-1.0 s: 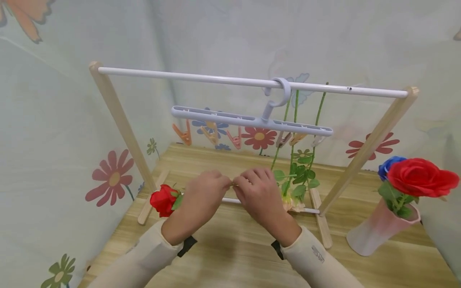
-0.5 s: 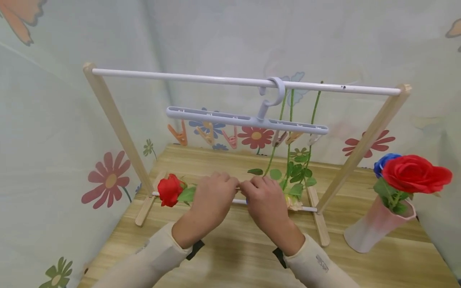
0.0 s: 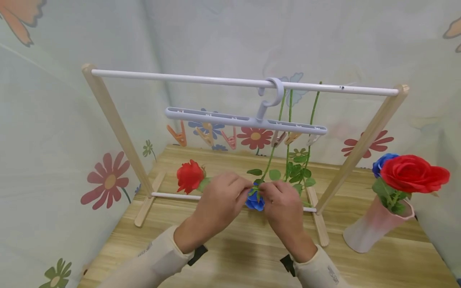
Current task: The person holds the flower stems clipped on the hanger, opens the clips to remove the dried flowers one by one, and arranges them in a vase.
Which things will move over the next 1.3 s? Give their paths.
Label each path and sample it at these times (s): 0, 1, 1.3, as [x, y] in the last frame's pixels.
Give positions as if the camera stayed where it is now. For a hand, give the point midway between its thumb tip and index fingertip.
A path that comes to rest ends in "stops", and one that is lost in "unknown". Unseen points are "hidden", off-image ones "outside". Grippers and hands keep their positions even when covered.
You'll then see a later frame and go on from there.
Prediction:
red rose: [191, 177] [288, 137] [319, 133]
left hand: [247, 188] [260, 163] [265, 157]
right hand: [255, 187] [304, 189] [319, 192]

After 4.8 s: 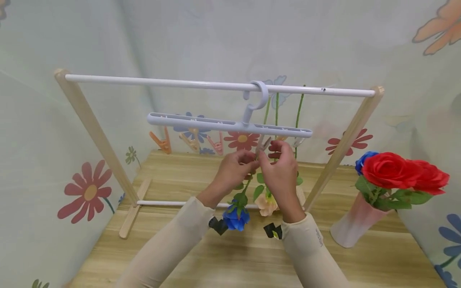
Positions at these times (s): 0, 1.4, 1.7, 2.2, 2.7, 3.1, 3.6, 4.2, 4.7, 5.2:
blue rose: [236, 218] [229, 226] [214, 230] [190, 237] [184, 234] [171, 211] [174, 203] [200, 176] [241, 150] [324, 142]
left hand: [254, 161] [250, 168] [244, 177] [227, 191] [226, 193] [232, 192] [237, 192] [250, 179] [259, 180] [265, 162]
right hand: [261, 147] [260, 141] [261, 141] [261, 144] [240, 175] [238, 189] [242, 189] [267, 182] [298, 186] [339, 201]

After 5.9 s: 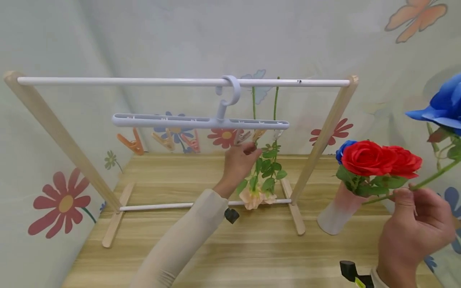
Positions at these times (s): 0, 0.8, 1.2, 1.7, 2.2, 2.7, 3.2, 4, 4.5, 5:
blue rose: [444, 108] [435, 101] [413, 109] [378, 125] stops
peach rose: [251, 198] [256, 202] [256, 204] [249, 206] [250, 209] [249, 213] [246, 219] [242, 227] [219, 238] [180, 240]
lavender clip hanger: [205, 123] [205, 123] [205, 123] [205, 123] [205, 123] [205, 123] [206, 121] [206, 126] [213, 117] [212, 120]
left hand: [256, 151] [255, 149] [254, 150] [252, 150] [253, 152] [252, 154] [253, 157] [251, 162] [237, 176] [217, 197]
right hand: [397, 182] [394, 169] [378, 177] [365, 187] [361, 185] [296, 162] [260, 141] [257, 139] [260, 140] [266, 144]

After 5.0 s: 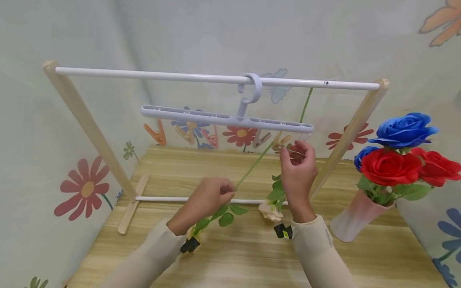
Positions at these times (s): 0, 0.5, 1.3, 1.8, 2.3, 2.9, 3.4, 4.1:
peach rose: [193, 234] [169, 213] [177, 207] [188, 196] [292, 149] outside outside outside
pale peach rose: [271, 210] [271, 210] [271, 210] [271, 210] [271, 210] [266, 237] [267, 247] [265, 245]
left hand: [230, 194] [234, 197] [247, 200] [262, 204] [268, 208] [295, 194] [293, 189] [292, 187]
right hand: [283, 145] [255, 183] [251, 199] [263, 201] [309, 198] [393, 194] [431, 177] [400, 177]

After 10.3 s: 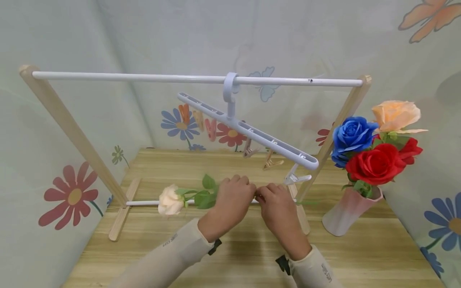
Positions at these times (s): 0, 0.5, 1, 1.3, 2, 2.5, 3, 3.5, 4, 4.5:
pale peach rose: [171, 200] [186, 199] [260, 191] [354, 188] [430, 174] [442, 159] [438, 152] [445, 141] [438, 138] [439, 141]
left hand: [247, 193] [264, 213] [274, 217] [284, 207] [293, 200] [305, 199] [319, 200] [324, 200] [333, 195] [343, 191]
right hand: [251, 195] [264, 199] [290, 205] [318, 200] [362, 190] [402, 168] [419, 154] [428, 142] [396, 156] [385, 168]

